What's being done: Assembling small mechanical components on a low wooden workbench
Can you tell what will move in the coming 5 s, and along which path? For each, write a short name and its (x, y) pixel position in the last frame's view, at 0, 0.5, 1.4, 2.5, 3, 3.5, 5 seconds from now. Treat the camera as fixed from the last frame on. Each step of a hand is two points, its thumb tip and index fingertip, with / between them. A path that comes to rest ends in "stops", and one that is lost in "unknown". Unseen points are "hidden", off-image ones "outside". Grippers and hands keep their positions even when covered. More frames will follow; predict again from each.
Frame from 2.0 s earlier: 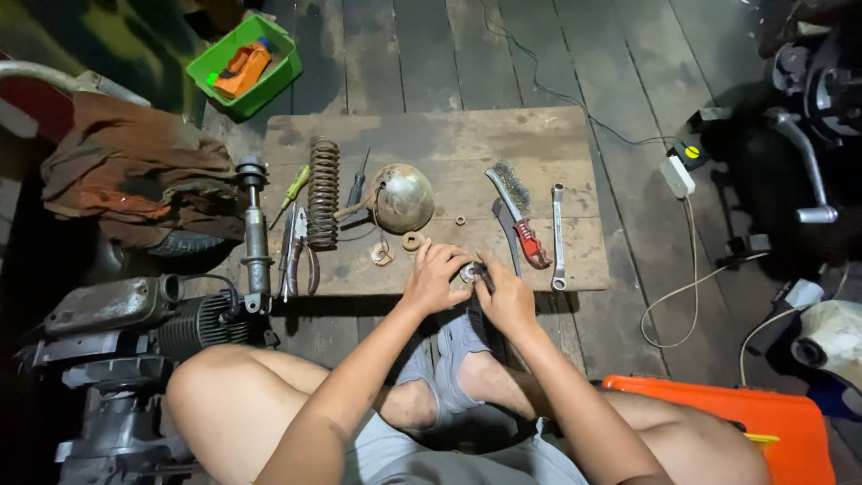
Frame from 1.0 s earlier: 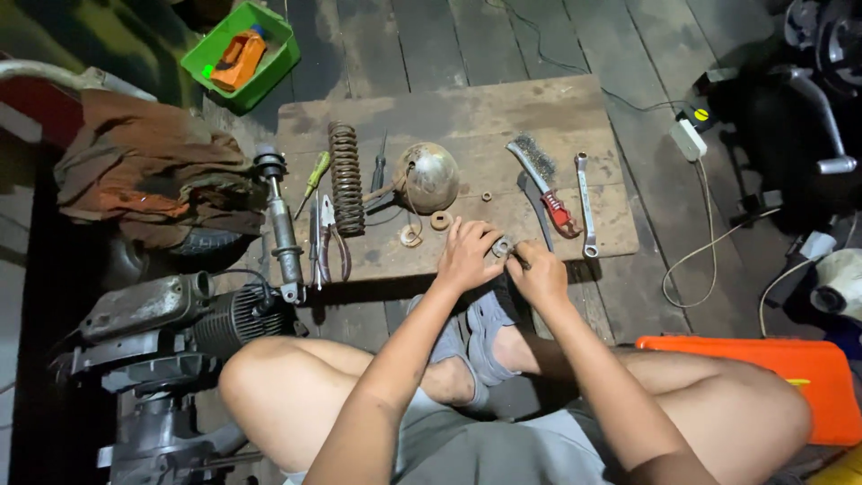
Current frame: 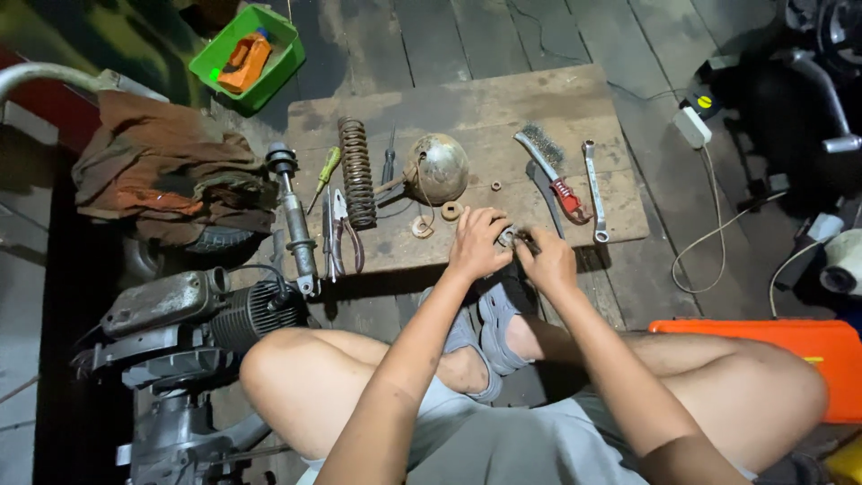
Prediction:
right hand: (518, 242)/(530, 232) (517, 247)/(531, 250) stops

